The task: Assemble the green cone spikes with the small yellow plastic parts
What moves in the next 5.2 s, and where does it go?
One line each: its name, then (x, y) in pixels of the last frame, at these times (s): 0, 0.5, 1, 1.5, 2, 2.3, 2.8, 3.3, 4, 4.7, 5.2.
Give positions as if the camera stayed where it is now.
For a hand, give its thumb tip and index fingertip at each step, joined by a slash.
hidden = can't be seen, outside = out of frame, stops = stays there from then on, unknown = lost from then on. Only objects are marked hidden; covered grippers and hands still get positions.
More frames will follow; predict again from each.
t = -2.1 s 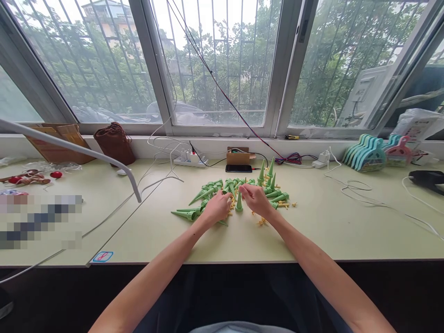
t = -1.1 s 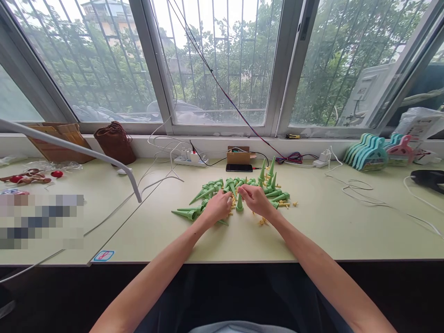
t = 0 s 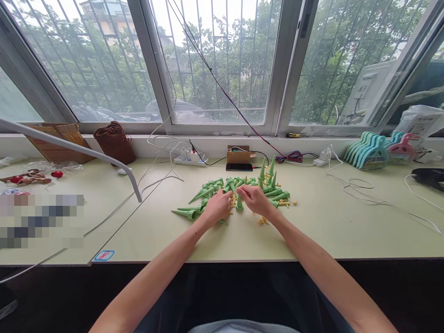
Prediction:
left hand: (230, 199)/(232, 197) (230, 199)/(230, 199) (230, 198)/(229, 201) (229, 198)/(229, 201) (229, 198)/(229, 202) (229, 199)/(229, 202) (229, 199)/(228, 201) (229, 198)/(228, 201) (235, 189)/(233, 192) (238, 186)/(233, 191) (238, 187)/(233, 191)
right hand: (238, 190)/(246, 199) (236, 193)/(247, 200) (236, 193)/(247, 200) (235, 194)/(247, 201) (235, 196)/(247, 202) (234, 196)/(248, 201) (234, 197)/(247, 202) (234, 198)/(247, 202) (234, 196)/(246, 203) (236, 193)/(244, 200) (236, 192)/(239, 197)

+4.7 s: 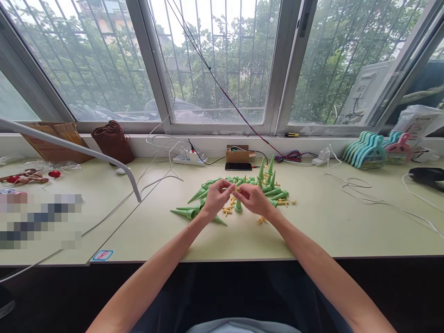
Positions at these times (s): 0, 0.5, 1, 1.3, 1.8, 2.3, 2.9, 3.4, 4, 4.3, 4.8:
green plastic cone spike: (238, 205) (238, 205) (238, 205) (238, 205) (237, 199) (232, 193) stops
small yellow plastic part: (235, 187) (237, 188) (238, 188) (240, 186) (243, 180) (238, 189) (236, 191) stops
left hand: (237, 186)/(232, 190) (237, 186)/(232, 191) (231, 179)/(240, 193) (238, 185)/(246, 201) (244, 205)/(242, 204) (238, 199)/(237, 199) (235, 196)/(234, 192) stops
right hand: (234, 193)/(243, 199) (235, 192)/(238, 196) (236, 190)/(239, 195) (238, 187)/(240, 192) (243, 182)/(245, 189) (240, 189)/(244, 195) (239, 193)/(244, 198) unknown

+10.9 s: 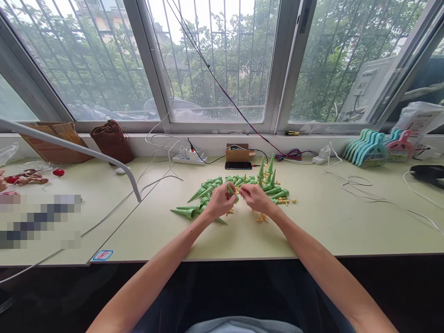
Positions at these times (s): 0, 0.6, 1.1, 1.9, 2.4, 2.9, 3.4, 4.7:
left hand: (234, 197)/(234, 195) (236, 197)/(236, 195) (238, 198)/(238, 195) (239, 199)/(240, 199) (240, 199)/(240, 200) (239, 201)/(240, 201) (239, 197)/(239, 198) (235, 189)/(235, 184)

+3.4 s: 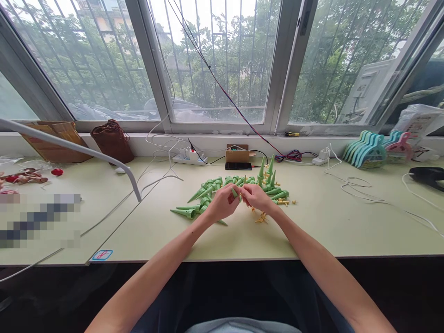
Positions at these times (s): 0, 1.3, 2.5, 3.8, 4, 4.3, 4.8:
green plastic cone spike: (234, 193) (237, 187) (239, 192) (237, 187) (239, 189) (242, 189) (239, 185)
left hand: (238, 198)/(239, 198) (235, 190)/(235, 185) (240, 192)/(237, 183) (235, 181)/(235, 186) (238, 184)/(236, 185) (241, 190)/(237, 184) (243, 196)/(243, 186)

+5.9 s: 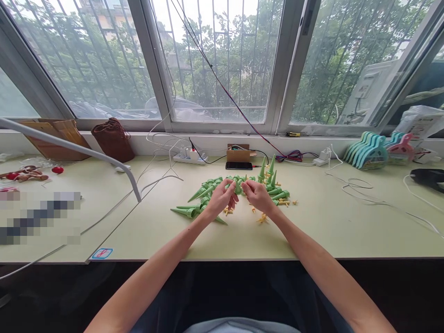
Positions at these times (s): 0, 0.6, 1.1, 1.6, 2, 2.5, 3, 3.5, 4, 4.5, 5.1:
green plastic cone spike: (239, 187) (244, 196) (241, 194) (237, 193) stops
left hand: (237, 182)/(237, 187) (244, 194)/(238, 182) (242, 194)/(239, 183) (240, 191)/(237, 182) stops

